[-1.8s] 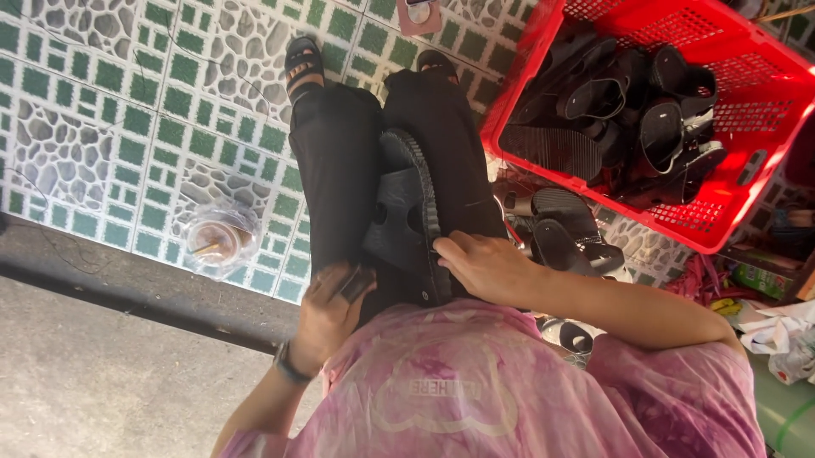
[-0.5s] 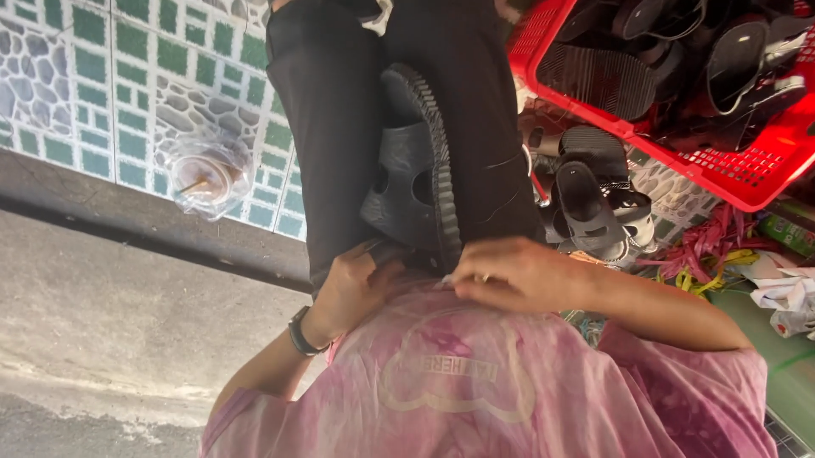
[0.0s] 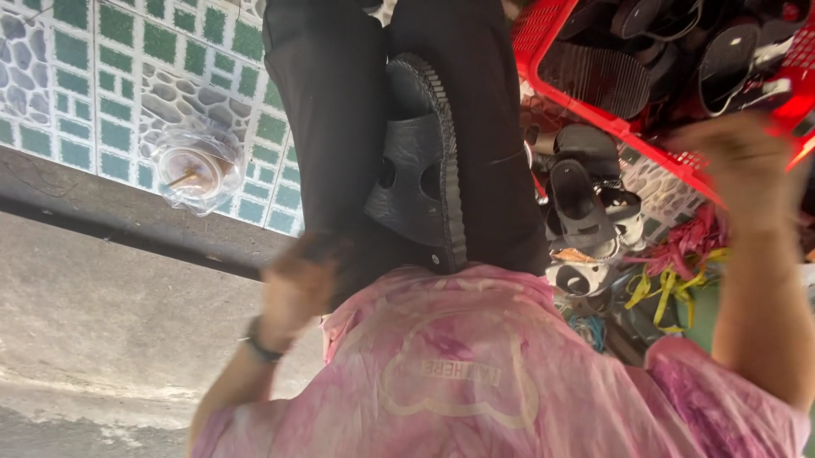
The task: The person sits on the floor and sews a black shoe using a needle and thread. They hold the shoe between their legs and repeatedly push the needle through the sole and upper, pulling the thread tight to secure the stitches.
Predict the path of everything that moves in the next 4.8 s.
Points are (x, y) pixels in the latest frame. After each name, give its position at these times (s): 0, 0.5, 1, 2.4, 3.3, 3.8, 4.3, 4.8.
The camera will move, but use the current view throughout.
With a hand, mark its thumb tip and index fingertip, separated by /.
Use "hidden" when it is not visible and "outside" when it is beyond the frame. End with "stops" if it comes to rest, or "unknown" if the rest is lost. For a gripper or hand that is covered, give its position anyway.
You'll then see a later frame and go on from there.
sewing awl needle: (468, 256) (472, 242) (453, 222) hidden (561, 217) (465, 228) (462, 234) (458, 241)
thin black thread: (499, 160) (502, 159) (336, 205) hidden (507, 160) (508, 158) (336, 218) (507, 158)
left hand: (309, 245)/(339, 234) (368, 254)/(355, 264) (282, 186)/(278, 186) (421, 238)/(403, 220) (416, 250)/(413, 249) (383, 248)/(385, 241) (187, 222)/(193, 214) (329, 251)/(363, 262)
right hand: (696, 144)/(680, 141) (469, 213)/(455, 205) (459, 218)/(434, 190) (463, 224)/(441, 202) (589, 220)/(538, 197) (480, 219)/(468, 203) (570, 191)/(585, 178) (463, 204)/(429, 183)

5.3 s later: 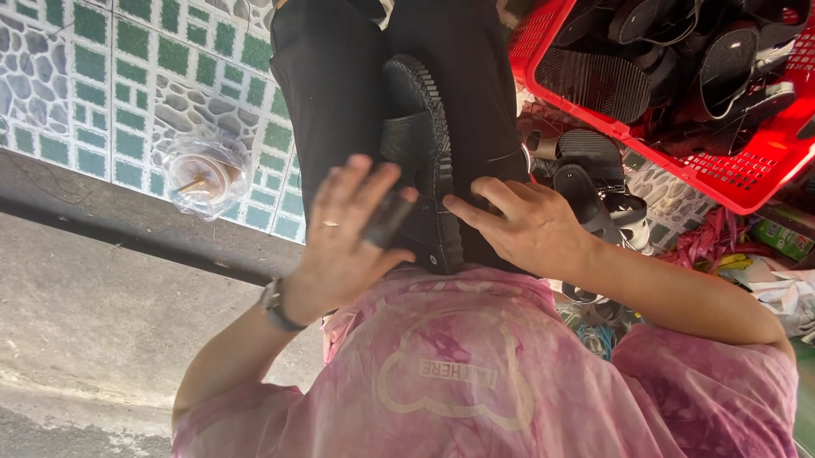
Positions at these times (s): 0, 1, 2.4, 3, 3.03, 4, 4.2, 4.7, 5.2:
black slide sandal: (418, 160) (480, 134) (420, 171) (423, 171) (424, 169) (423, 167) (423, 167) (420, 163) (427, 154)
sewing awl needle: hidden hidden hidden (572, 196) (565, 196) (500, 210) (487, 212) (465, 221) hidden
thin black thread: hidden hidden hidden (508, 153) (509, 150) (338, 219) (342, 217) (354, 212) hidden
left hand: (417, 244)/(408, 185) (452, 258)/(412, 178) (423, 242)/(423, 222) (430, 246)/(423, 263) (430, 251)/(424, 256) (213, 218)/(211, 206) (378, 227)/(344, 245) (294, 185)/(312, 208) (460, 250)/(416, 168)
right hand: (483, 206)/(445, 199) (524, 196)/(525, 184) (484, 209)/(453, 196) (603, 200)/(533, 189) (589, 210)/(524, 197) unknown

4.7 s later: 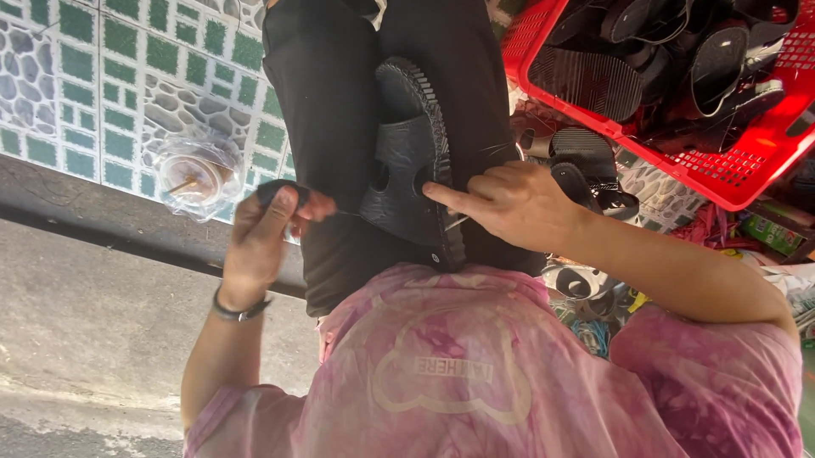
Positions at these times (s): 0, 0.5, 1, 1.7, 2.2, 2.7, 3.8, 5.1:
sewing awl needle: (457, 223) hidden hidden hidden (464, 239) hidden hidden hidden
thin black thread: (348, 214) hidden hidden hidden hidden (314, 219) hidden hidden
left hand: (287, 189)/(306, 211) (453, 251)/(408, 171) (390, 298)/(408, 289) (415, 237)/(413, 245) (398, 250)/(399, 259) (187, 217)/(197, 198) (446, 243)/(429, 175) (409, 234)/(409, 231)
right hand: (465, 197)/(429, 184) (487, 218)/(451, 202) (469, 213)/(451, 208) (482, 213)/(455, 207) (472, 253)/(465, 247) (761, 136)/(731, 139) (490, 199)/(449, 191) (474, 205)/(446, 199)

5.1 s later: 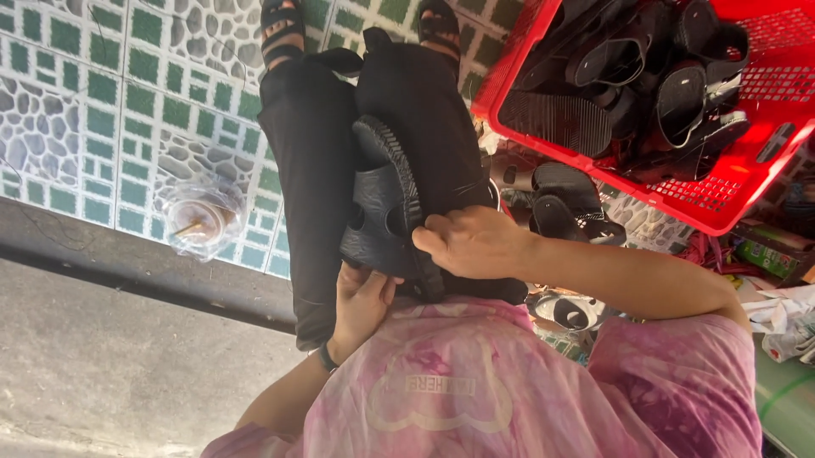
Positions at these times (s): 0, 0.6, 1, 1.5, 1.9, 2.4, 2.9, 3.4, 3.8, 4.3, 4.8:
black slide sandal: (386, 207) (390, 213) (393, 205) (393, 201) (392, 200) (389, 204) (393, 203) (392, 202) (395, 208) (424, 181) (428, 161)
sewing awl needle: hidden hidden hidden (477, 267) (461, 268) (438, 268) (439, 263) (439, 259) (431, 256) hidden hidden
thin black thread: hidden hidden (467, 222) (459, 217) (462, 219) (452, 192) (318, 255) (326, 256) (333, 256) hidden hidden
left hand: (388, 264)/(386, 261) (387, 271)/(386, 292) (376, 283)/(373, 291) (375, 279)/(374, 281) (372, 276)/(372, 275) (365, 273)/(367, 275) (248, 269)/(270, 262) (347, 291)/(343, 305) (279, 231)/(295, 253) (437, 294)/(422, 234) (442, 275)/(423, 207)
right hand: (444, 234)/(415, 230) (538, 218)/(470, 207) (435, 289)/(432, 288) (441, 298)/(449, 274) (437, 289)/(431, 283) (440, 259)/(432, 253) (627, 128)/(628, 124) (441, 228)/(411, 221) (438, 248)/(407, 228) (477, 241)/(434, 230) (476, 204)/(448, 201)

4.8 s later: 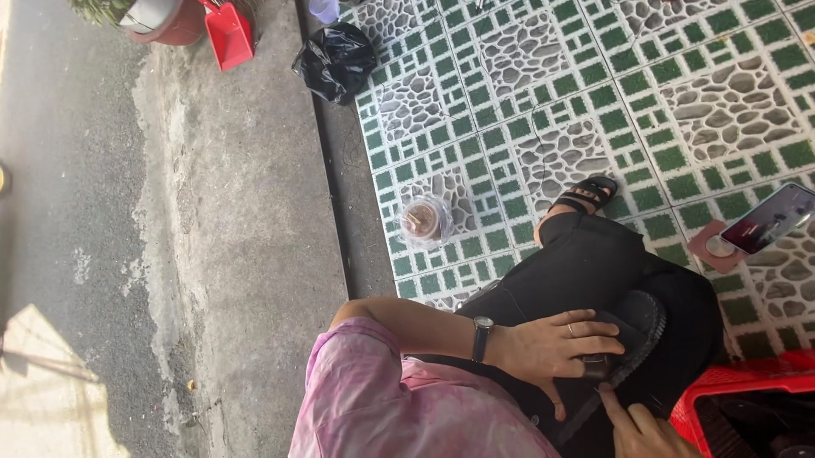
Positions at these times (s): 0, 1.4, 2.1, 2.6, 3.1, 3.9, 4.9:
black slide sandal: (618, 350) (560, 343) (560, 350) (582, 352) (582, 350) (588, 345) (591, 340)
sewing awl needle: hidden hidden hidden (608, 410) (607, 441) (589, 402) hidden
thin black thread: hidden hidden hidden (658, 408) (644, 399) hidden hidden
left hand: (559, 425)/(604, 368) (513, 362)/(507, 351) (510, 385)/(512, 371) (503, 368)/(514, 360) (485, 343)/(489, 336) (515, 313)/(505, 347) (597, 390)/(623, 358)
right hand: (624, 418)/(606, 389) (593, 397)/(587, 389) outside/(605, 431) (605, 404)/(616, 417) (600, 428)/(594, 422) (618, 393)/(599, 359) (603, 403)/(595, 377)

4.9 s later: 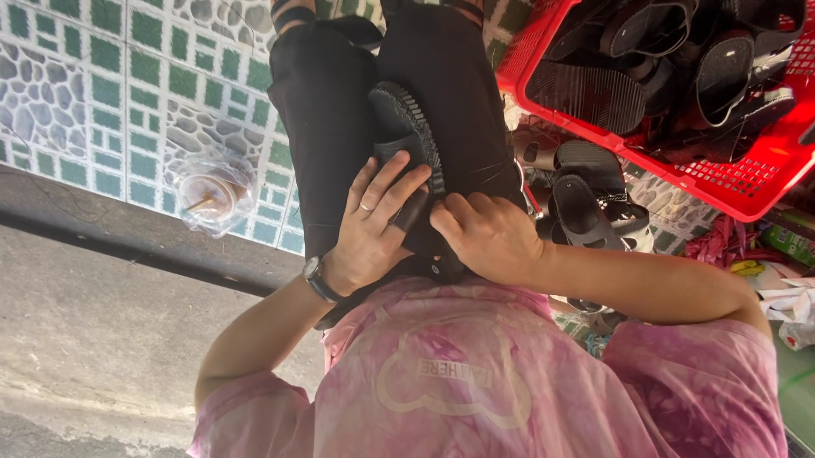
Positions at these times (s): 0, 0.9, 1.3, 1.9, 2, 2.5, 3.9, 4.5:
black slide sandal: (410, 172) (410, 190) (410, 189) (414, 196) (416, 195) (421, 198) (413, 166) (408, 173)
sewing awl needle: hidden hidden hidden hidden hidden hidden (489, 260) (458, 226)
left hand: (445, 225)/(432, 183) (400, 266)/(403, 254) (403, 260)/(408, 256) (422, 250)/(425, 256) (418, 248)/(422, 257) (407, 280)/(418, 278) (421, 218)/(416, 220) (411, 217)/(399, 238)
right hand: (462, 217)/(439, 205) (467, 216)/(434, 207) (468, 215)/(430, 205) (468, 217)/(441, 211) (480, 221)/(445, 213) (511, 260)/(477, 245) (467, 265)/(457, 261) (467, 228)/(460, 218)

